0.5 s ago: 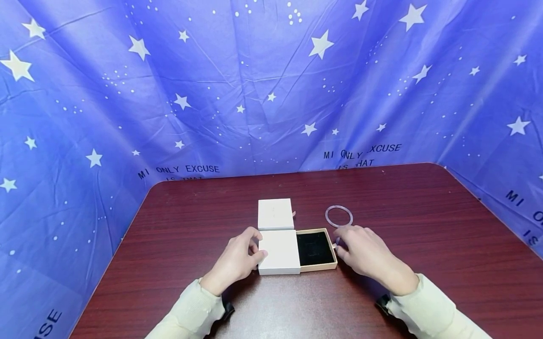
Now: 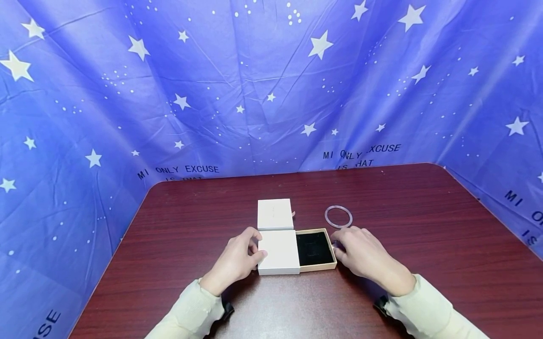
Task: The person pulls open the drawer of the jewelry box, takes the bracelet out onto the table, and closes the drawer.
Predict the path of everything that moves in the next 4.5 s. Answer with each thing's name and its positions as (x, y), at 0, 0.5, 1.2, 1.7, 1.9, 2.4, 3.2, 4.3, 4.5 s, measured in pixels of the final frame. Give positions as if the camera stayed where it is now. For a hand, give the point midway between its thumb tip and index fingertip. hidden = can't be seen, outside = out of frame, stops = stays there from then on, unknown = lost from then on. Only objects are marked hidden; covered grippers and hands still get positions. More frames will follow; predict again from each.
right hand: (342, 249) (341, 248) (339, 250) (339, 250) (339, 250) (338, 250) (332, 252) (327, 252) (327, 252)

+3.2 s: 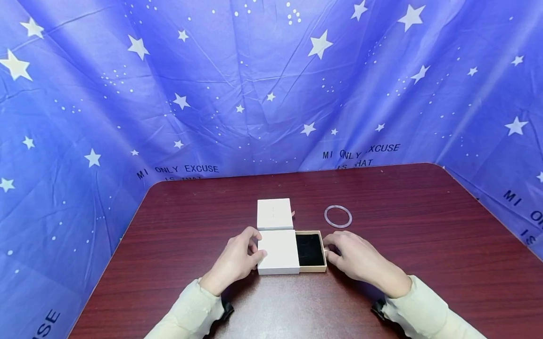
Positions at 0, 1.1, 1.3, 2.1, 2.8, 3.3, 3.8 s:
right hand: (332, 251) (327, 252) (326, 252) (323, 253) (320, 253) (316, 254) (313, 254)

